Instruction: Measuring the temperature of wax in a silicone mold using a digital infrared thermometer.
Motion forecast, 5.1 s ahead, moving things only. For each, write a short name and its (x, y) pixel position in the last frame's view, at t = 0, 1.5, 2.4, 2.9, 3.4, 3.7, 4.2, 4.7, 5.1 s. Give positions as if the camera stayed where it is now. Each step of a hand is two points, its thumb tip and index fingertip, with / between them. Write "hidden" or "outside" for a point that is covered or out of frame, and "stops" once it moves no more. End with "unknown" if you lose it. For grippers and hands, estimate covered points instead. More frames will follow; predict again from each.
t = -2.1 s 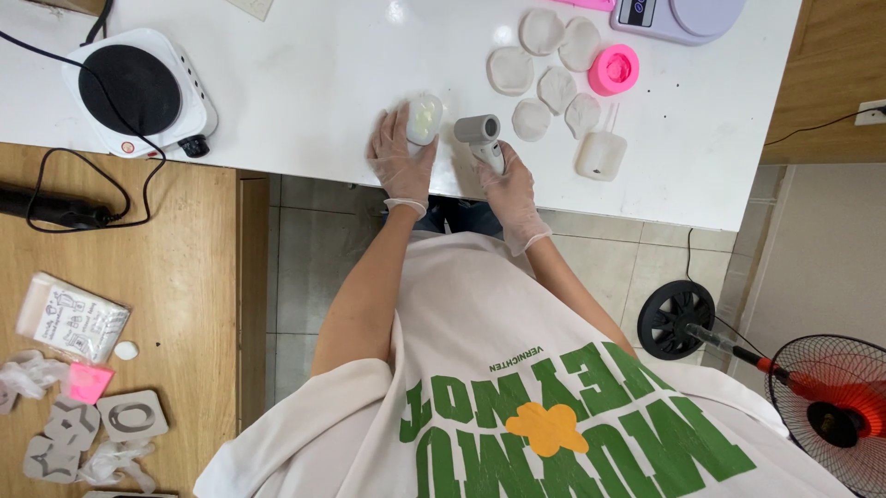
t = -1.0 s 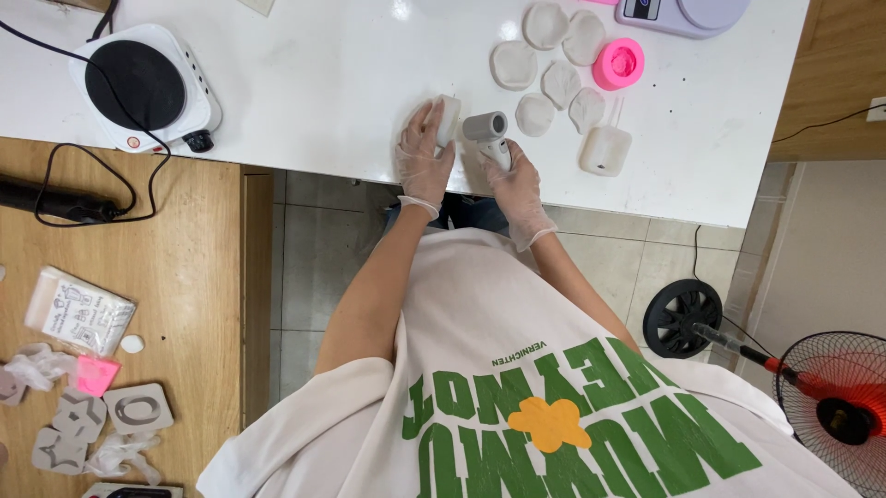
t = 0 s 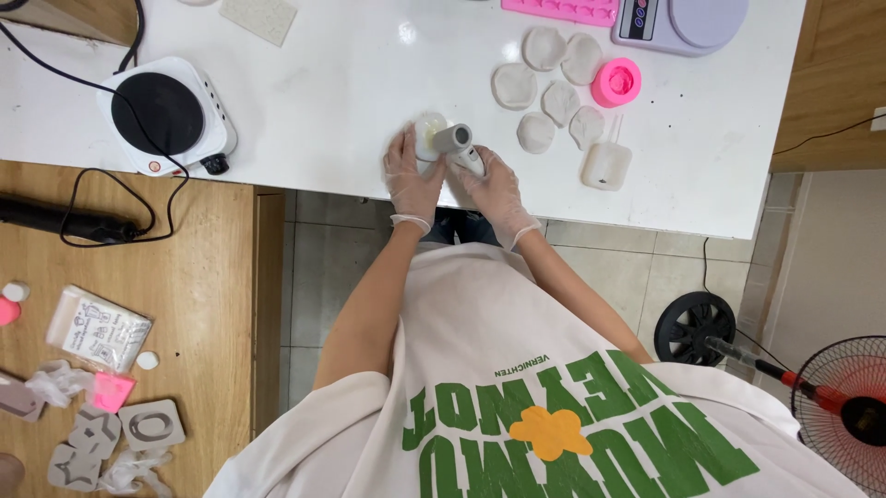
grey and white handheld thermometer: (457, 144) (476, 142) (456, 144) (450, 142) stops
left hand: (447, 157)/(415, 124) (453, 150)/(423, 107) (450, 166)/(416, 112) (454, 174)/(417, 116) (455, 156)/(416, 117) (443, 144)/(405, 120) stops
right hand: (456, 170)/(471, 148) (466, 174)/(485, 151) (456, 166)/(466, 143) (450, 157)/(458, 140) (444, 162)/(450, 147) stops

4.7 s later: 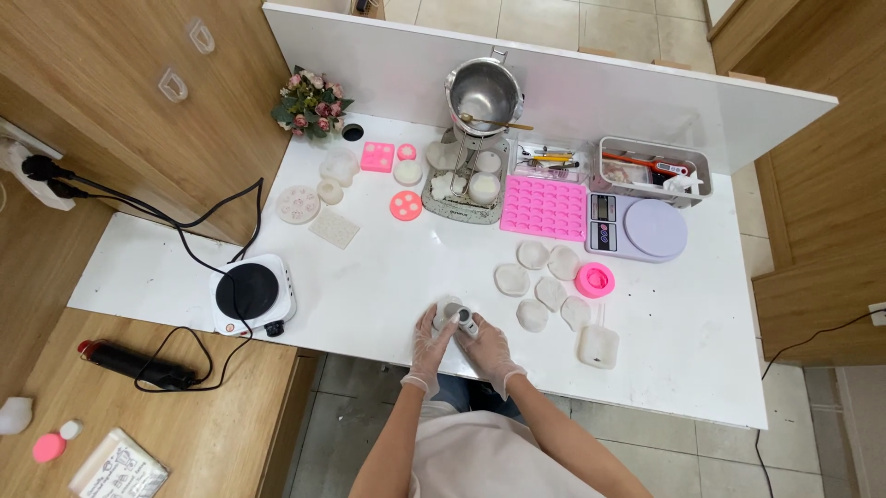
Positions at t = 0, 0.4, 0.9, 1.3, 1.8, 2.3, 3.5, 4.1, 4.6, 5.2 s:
left hand: (461, 317)/(437, 305) (460, 319)/(436, 305) (455, 320)/(432, 305) (451, 324)/(432, 306) (443, 318)/(431, 306) (439, 320)/(432, 307) (433, 321)/(431, 307) stops

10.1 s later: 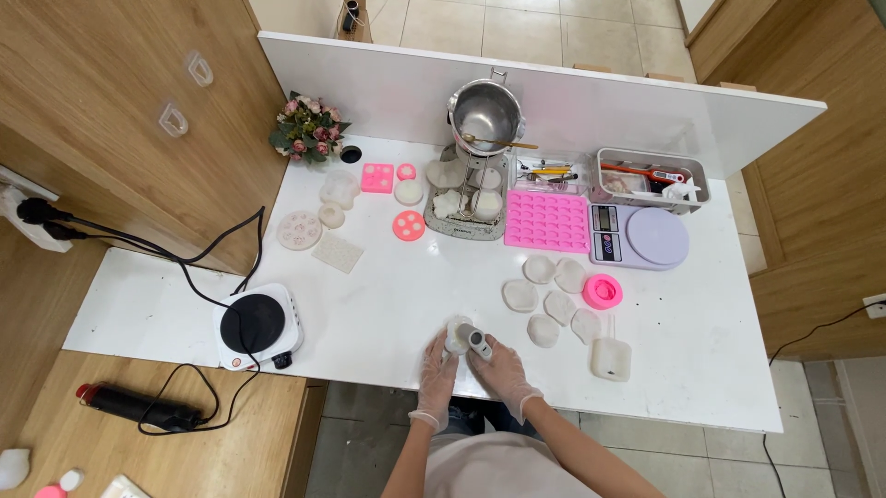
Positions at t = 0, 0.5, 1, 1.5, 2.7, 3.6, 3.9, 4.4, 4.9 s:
left hand: (456, 356)/(449, 331) (467, 360)/(449, 328) (472, 353)/(447, 320) (469, 347)/(456, 314) (457, 346)/(465, 316) (476, 344)/(466, 312) stops
right hand: (474, 356)/(476, 348) (475, 353)/(478, 347) (477, 352)/(479, 343) (473, 350)/(477, 335) (476, 357)/(479, 317) stops

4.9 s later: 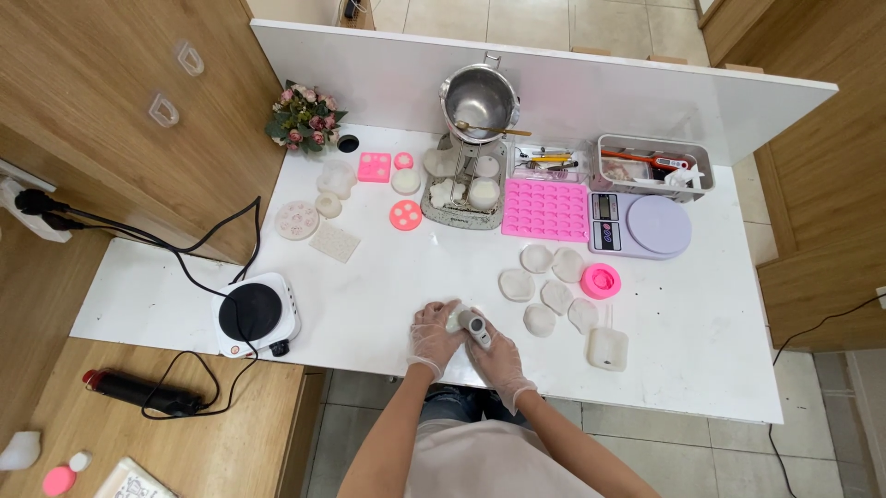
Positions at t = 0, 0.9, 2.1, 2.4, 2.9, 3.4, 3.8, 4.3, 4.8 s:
left hand: (467, 334)/(458, 306) (467, 334)/(458, 305) (469, 336)/(458, 304) (468, 337)/(456, 305) (468, 336)/(457, 305) (468, 335)/(456, 302) (460, 358)/(433, 325) stops

